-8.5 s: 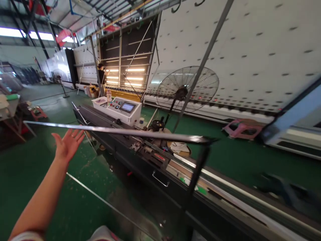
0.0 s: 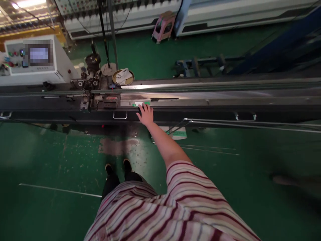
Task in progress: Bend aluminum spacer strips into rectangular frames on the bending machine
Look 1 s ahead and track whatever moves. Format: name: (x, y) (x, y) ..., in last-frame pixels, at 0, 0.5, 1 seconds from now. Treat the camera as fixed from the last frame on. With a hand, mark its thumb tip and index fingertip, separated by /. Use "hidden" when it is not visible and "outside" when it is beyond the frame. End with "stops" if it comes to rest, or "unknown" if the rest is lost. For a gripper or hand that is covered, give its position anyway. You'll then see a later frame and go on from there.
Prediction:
right hand: (138, 113)/(140, 105) (138, 109)/(139, 104) (123, 106)/(130, 98)

